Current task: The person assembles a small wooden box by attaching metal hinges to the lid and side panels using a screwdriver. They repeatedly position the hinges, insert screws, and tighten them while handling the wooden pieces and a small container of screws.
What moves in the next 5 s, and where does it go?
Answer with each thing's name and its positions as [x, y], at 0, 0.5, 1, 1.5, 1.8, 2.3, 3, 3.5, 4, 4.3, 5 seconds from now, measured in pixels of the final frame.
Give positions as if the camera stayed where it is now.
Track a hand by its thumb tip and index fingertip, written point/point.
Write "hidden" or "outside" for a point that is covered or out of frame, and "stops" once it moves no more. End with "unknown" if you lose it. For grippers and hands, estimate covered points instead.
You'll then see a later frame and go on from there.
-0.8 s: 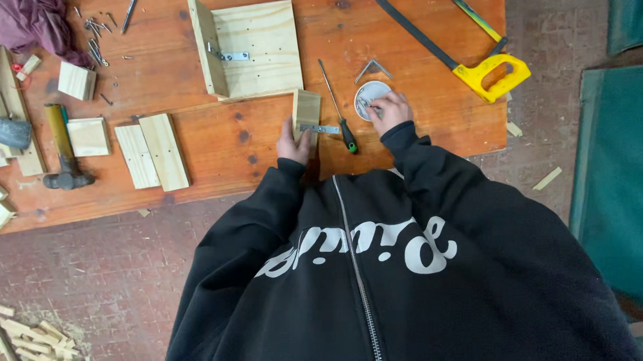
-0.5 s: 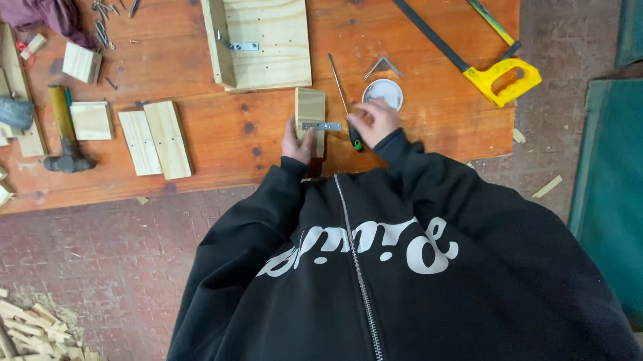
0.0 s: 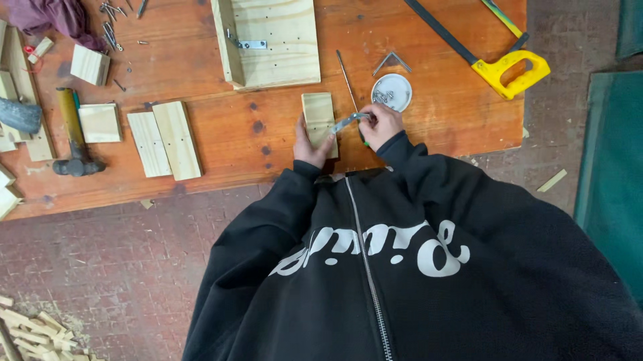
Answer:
small rectangular wooden plank: [320, 123] [322, 122] [320, 111] [320, 111] [320, 111] [320, 111] [309, 119] [203, 136] [157, 143] [139, 147] [142, 145]
metal L-shaped bracket: [348, 120] [399, 85] [394, 60] [388, 62] [386, 62] [388, 61] [380, 60] stops
left hand: [336, 133]/[304, 111] [331, 140]/[304, 114] [376, 86]/[372, 71] [378, 78]/[377, 72] [375, 76]/[375, 70] [377, 77]/[373, 64] [308, 130]/[287, 118] [185, 143]/[177, 133] [138, 151]/[134, 143] [114, 152]/[111, 144] [127, 152]/[121, 146]
right hand: [363, 118]/[362, 114] [422, 87]/[420, 80] [417, 68]/[417, 62] [412, 71]/[414, 64] [409, 69]/[412, 69] [408, 68]/[413, 65] [317, 136]/[323, 105] [215, 139]/[211, 117] [165, 148]/[165, 127] [148, 153]/[150, 131] [136, 155]/[147, 135]

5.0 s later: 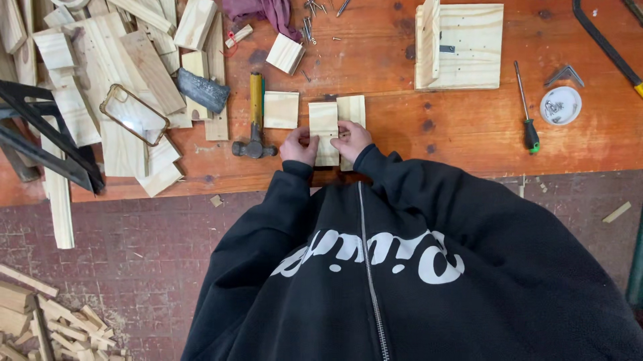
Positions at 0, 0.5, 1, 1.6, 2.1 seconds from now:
left hand: [318, 138]/[311, 132] [319, 137]/[311, 130] [317, 137]/[308, 130] [382, 133]/[382, 125] [449, 126]/[447, 115]
right hand: [332, 141]/[339, 123] [331, 137]/[338, 121] [329, 136]/[336, 120] [389, 131]/[394, 121] [469, 88]/[473, 82]

